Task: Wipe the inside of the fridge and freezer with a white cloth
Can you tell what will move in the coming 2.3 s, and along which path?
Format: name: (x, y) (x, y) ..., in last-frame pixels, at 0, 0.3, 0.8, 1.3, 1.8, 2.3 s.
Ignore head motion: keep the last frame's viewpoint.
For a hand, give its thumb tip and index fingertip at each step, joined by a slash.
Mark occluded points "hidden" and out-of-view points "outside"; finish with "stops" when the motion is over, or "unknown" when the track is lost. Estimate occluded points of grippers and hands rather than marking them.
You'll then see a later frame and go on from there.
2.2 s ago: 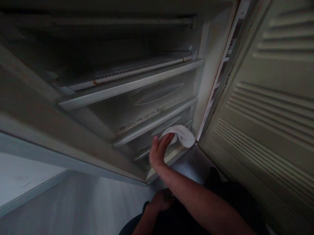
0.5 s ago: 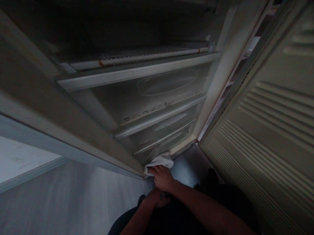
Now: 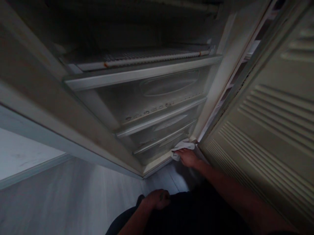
white cloth: (183, 148) (194, 133) (224, 56) (212, 79) (214, 90) (217, 59)
left hand: (169, 204)/(170, 201) (168, 203)/(170, 200) (168, 202)/(170, 200) (171, 198)/(171, 196) (165, 142)/(164, 137) (169, 79)/(167, 76)
right hand: (182, 159)/(173, 151) (193, 130)/(192, 129) (217, 62)/(224, 43) (198, 76)/(215, 62) (203, 94)/(206, 83) (195, 68)/(191, 56)

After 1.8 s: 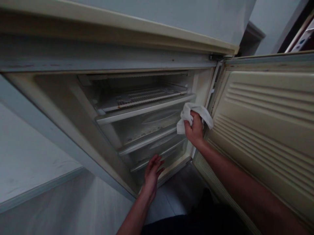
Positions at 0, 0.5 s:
white cloth: (194, 116) (190, 99)
left hand: (159, 160)/(159, 155) (158, 115)/(157, 113)
right hand: (186, 119)/(188, 111) (177, 104)/(174, 97)

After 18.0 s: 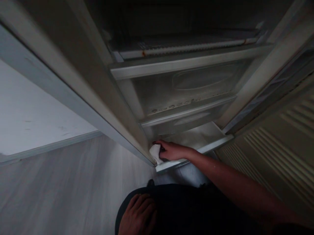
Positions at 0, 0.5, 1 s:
right hand: (159, 156)/(154, 147) (150, 146)/(155, 148) (150, 147)/(157, 150)

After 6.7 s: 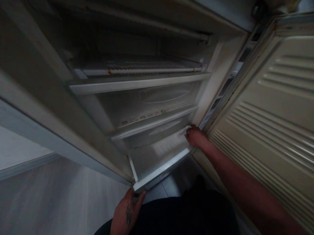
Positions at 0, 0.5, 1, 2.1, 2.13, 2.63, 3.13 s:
white cloth: hidden (187, 129) hidden (189, 142) (188, 141) (188, 136) (145, 151)
shallow translucent freezer drawer: (164, 172) (165, 171) (166, 170) (159, 165) (159, 164) (158, 153) (165, 153)
left hand: (143, 192)/(141, 193) (143, 192)/(141, 192) (143, 193)/(140, 193) (140, 185)/(136, 188) (139, 185)/(135, 188) (145, 184)/(141, 174) (147, 187)/(143, 176)

